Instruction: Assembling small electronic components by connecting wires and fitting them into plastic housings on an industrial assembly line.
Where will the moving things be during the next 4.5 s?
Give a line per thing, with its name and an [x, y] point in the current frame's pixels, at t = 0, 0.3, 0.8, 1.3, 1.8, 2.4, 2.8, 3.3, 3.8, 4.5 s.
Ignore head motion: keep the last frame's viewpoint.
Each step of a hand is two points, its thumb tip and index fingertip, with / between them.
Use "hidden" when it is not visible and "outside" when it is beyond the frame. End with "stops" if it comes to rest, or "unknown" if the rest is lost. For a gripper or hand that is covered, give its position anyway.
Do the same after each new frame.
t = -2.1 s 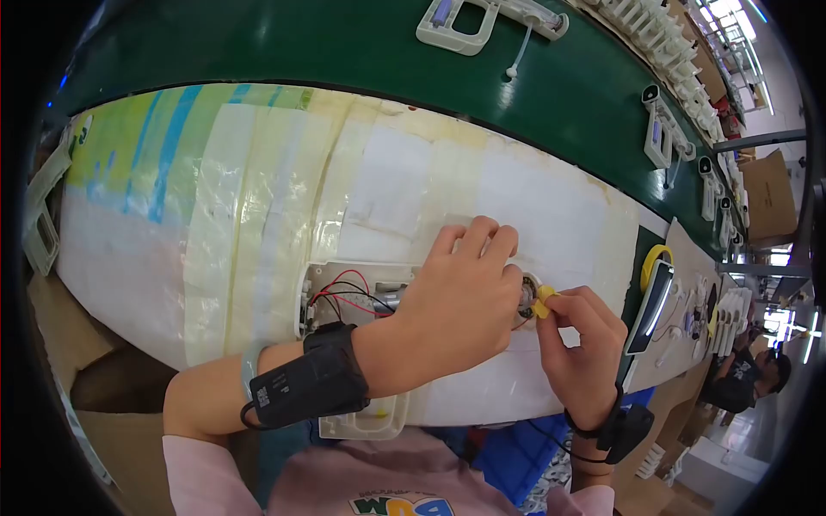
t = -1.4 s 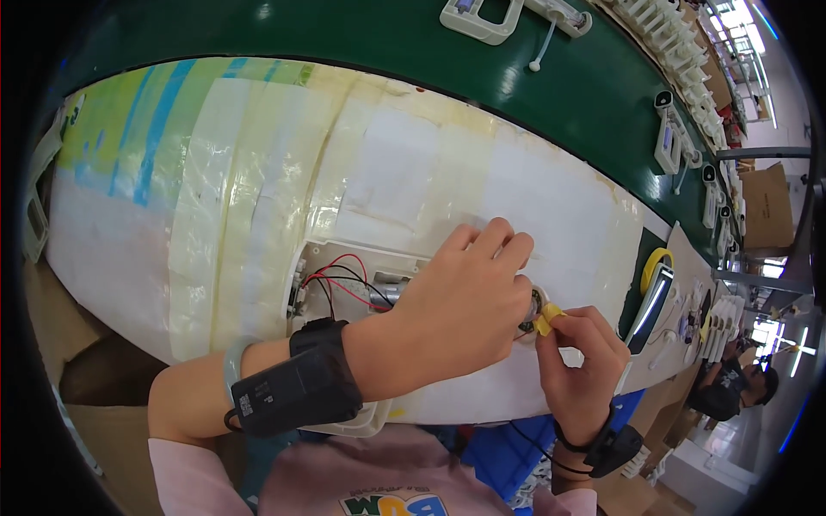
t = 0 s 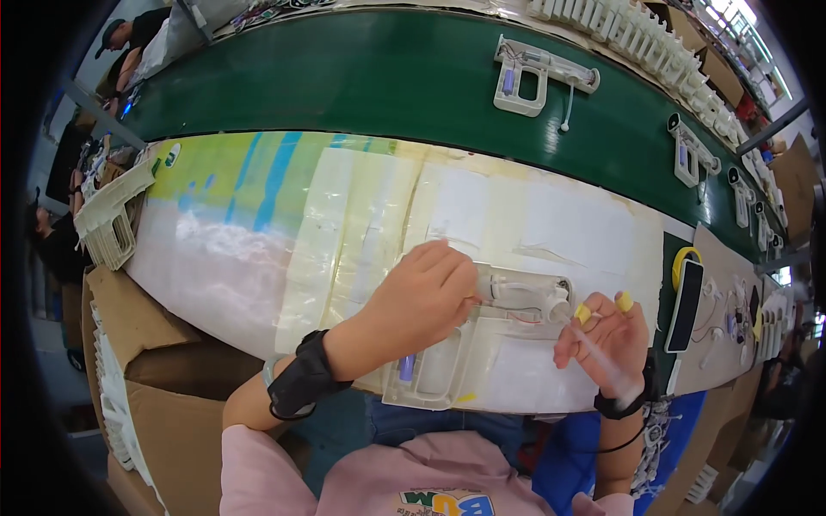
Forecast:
wired motor, battery and tube assembly: [490, 292] [511, 300] [495, 299] [509, 306] [509, 293] [511, 287] [508, 283] [507, 284] [479, 303] [463, 305]
left hand: [464, 299]/[470, 285] [474, 308]/[496, 286] [429, 312]/[461, 285] [508, 323]/[499, 310] [497, 308]/[493, 301] [483, 315]/[495, 294] [482, 314]/[495, 296] [479, 322]/[491, 308] [454, 340]/[452, 335] [435, 324]/[435, 299]
right hand: [615, 286]/[582, 314] [559, 336]/[565, 315] [554, 342]/[560, 306] [536, 351]/[536, 315] [538, 345]/[536, 318] [536, 334]/[535, 314] [544, 332]/[546, 326] [535, 341]/[526, 323] [531, 366]/[533, 357] [463, 381]/[488, 369]

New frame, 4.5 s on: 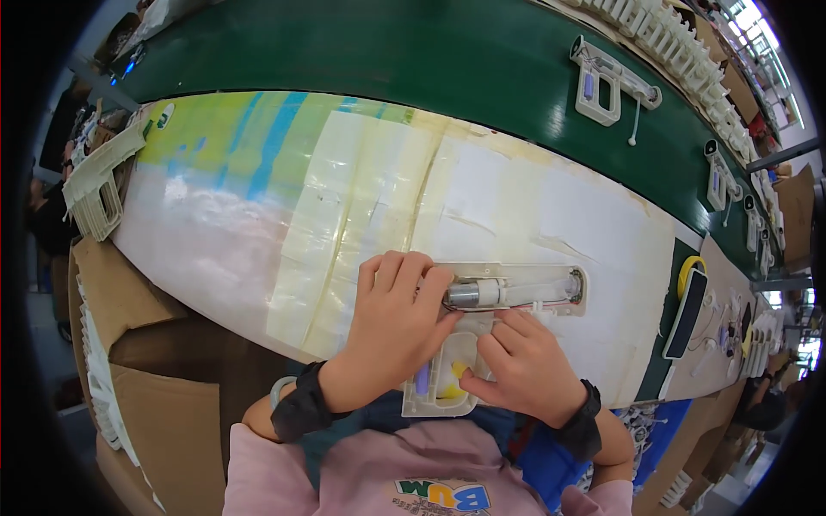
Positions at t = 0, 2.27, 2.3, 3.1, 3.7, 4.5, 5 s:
white plastic toy gun housing: [465, 322] [514, 188] [519, 176] [537, 49] stops
wired motor, battery and tube assembly: [480, 293] [522, 160] [527, 148] [544, 40] stops
white plastic toy gun housing: hidden [96, 172] [96, 172] [96, 172] [96, 172] [106, 178] [196, 171]
left hand: [444, 308]/[446, 281] [388, 146]/[390, 148] [393, 148]/[394, 150] [386, 157]/[385, 162] [382, 159]/[379, 148] [123, 155]/[117, 151] [164, 172]/[164, 148]
right hand: [467, 369]/[495, 358] [524, 264]/[545, 247] [533, 245]/[552, 228] [508, 92]/[528, 82] [472, 218]/[475, 187] [502, 239]/[507, 211] [456, 232]/[463, 204]

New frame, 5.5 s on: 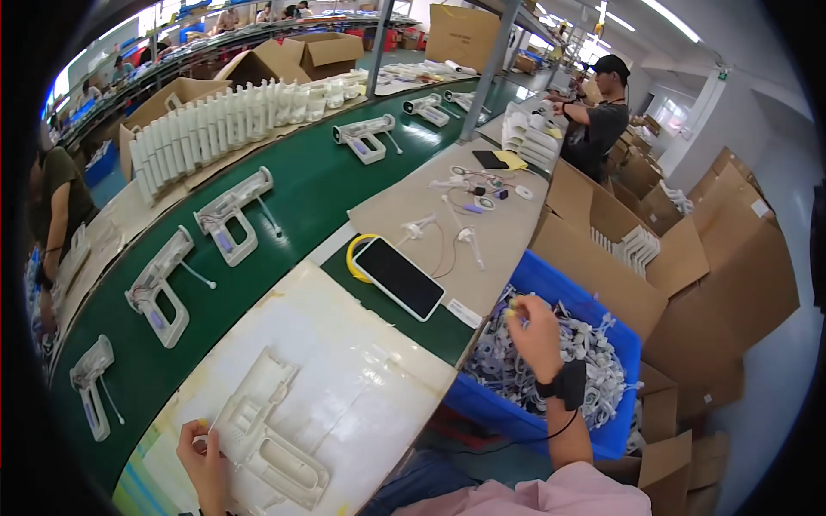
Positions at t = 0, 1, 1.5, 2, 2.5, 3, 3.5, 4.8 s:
wired motor, battery and tube assembly: hidden [637, 229] [181, 271] [184, 374] [154, 417] [156, 389] [162, 397] [210, 436]
left hand: [214, 434]/[205, 426] [181, 437]/[177, 432] [265, 410]/[232, 324] [130, 344]/[187, 390] [102, 365]/[148, 385] [144, 393]/[137, 392] [125, 393]/[131, 397] [247, 475]/[208, 449]
right hand: [508, 316]/[517, 304] [715, 139]/[685, 104] outside [225, 278]/[220, 274] [131, 368]/[142, 378] [143, 322]/[148, 334] [166, 300]/[165, 310] [230, 472]/[225, 468]

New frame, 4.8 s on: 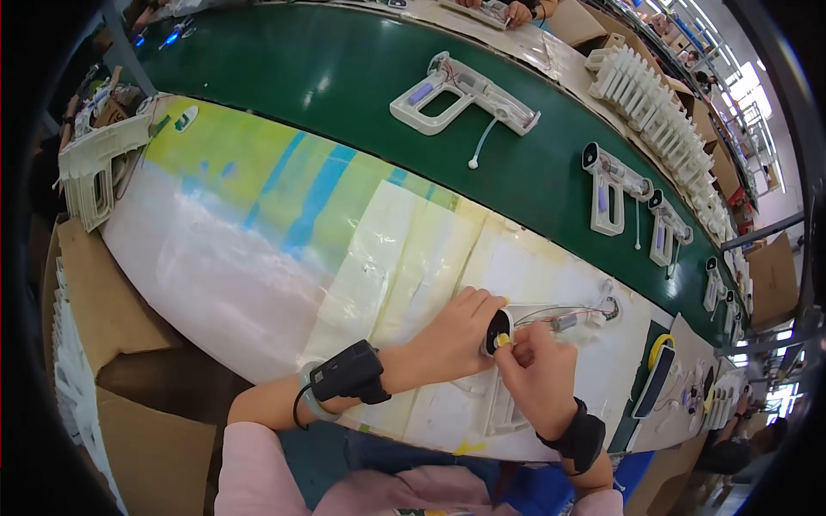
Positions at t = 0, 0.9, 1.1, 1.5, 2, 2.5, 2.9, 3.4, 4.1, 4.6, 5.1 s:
left hand: [492, 354]/[505, 304] [496, 356]/[494, 294] [495, 351]/[492, 292] [495, 350]/[493, 296] [496, 354]/[495, 298] [494, 351]/[491, 294] [492, 354]/[487, 298] [492, 355]/[489, 297] [490, 354]/[485, 296] [493, 381]/[496, 365] [493, 380]/[498, 363]
right hand: [505, 347]/[515, 344] [517, 405]/[529, 371] [512, 408]/[530, 372] [515, 415]/[540, 374] [502, 412]/[514, 368] [488, 413]/[508, 371] [498, 413]/[509, 377] [506, 417]/[517, 391] [506, 413]/[514, 399] [514, 362]/[514, 350] [515, 361]/[519, 354]

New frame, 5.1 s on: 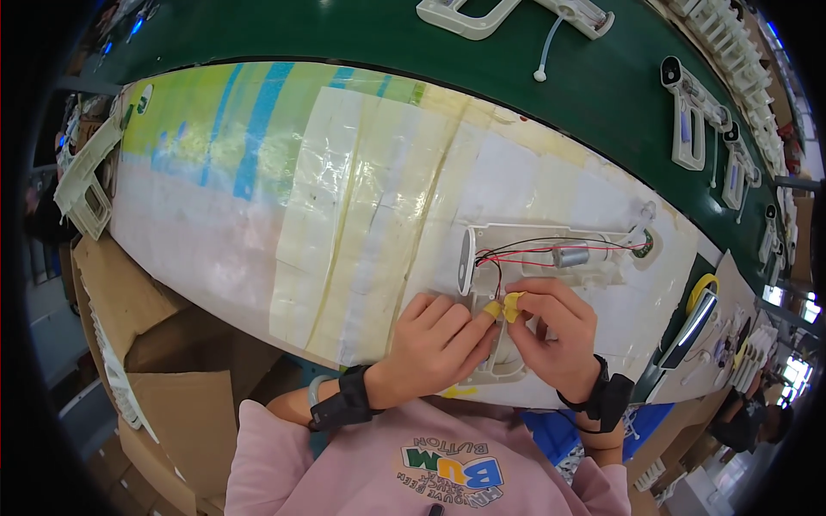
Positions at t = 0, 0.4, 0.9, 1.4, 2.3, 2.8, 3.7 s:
wired motor, battery and tube assembly: [567, 257] [560, 261] [555, 265] [559, 264] [516, 260] [524, 267] [508, 252]
left hand: [487, 328]/[491, 312] [480, 334]/[480, 327] [487, 332]/[494, 333] [530, 407]/[533, 375] [528, 371]/[526, 358] [532, 367]/[544, 339] [541, 312]/[522, 311]
right hand: [515, 310]/[518, 305] [500, 327]/[491, 307] [646, 263]/[672, 242] [574, 383]/[591, 374] [596, 340]/[602, 323] [584, 357]/[581, 339] [552, 371]/[571, 366]

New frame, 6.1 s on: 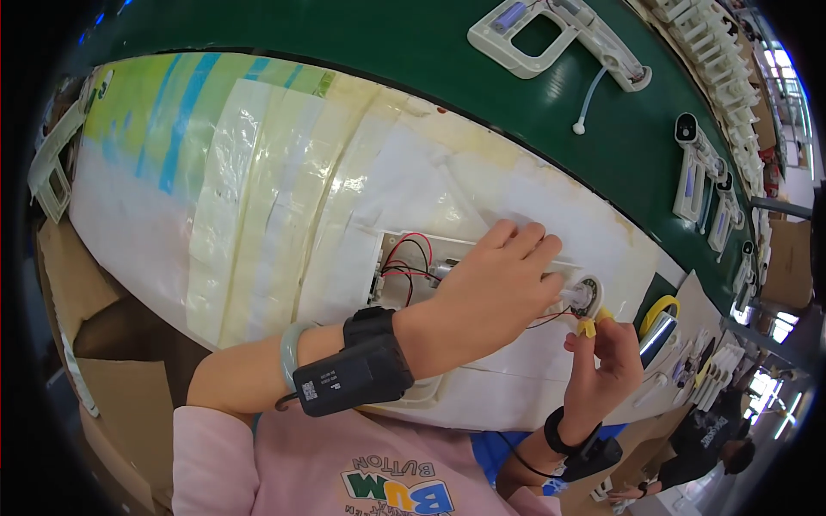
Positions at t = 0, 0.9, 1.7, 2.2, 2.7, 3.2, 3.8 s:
white plastic toy gun housing: [445, 297] [441, 292] [433, 300] [431, 299] [425, 297] [419, 293] [406, 290]
wired motor, battery and tube assembly: [452, 272] [444, 272] [504, 281] [489, 267] [452, 264] [481, 268] [438, 256]
left hand: [548, 302]/[536, 286] [542, 293]/[559, 265] [455, 300]/[480, 284] [475, 281]/[465, 277] [417, 284]/[422, 266] [425, 282]/[447, 264] [404, 265]/[411, 230]
right hand: [578, 331]/[595, 321] [577, 315]/[580, 311] [555, 323]/[567, 287] [498, 333]/[507, 314] [499, 365]/[521, 375] [431, 354]/[456, 360] [394, 339]/[420, 323]

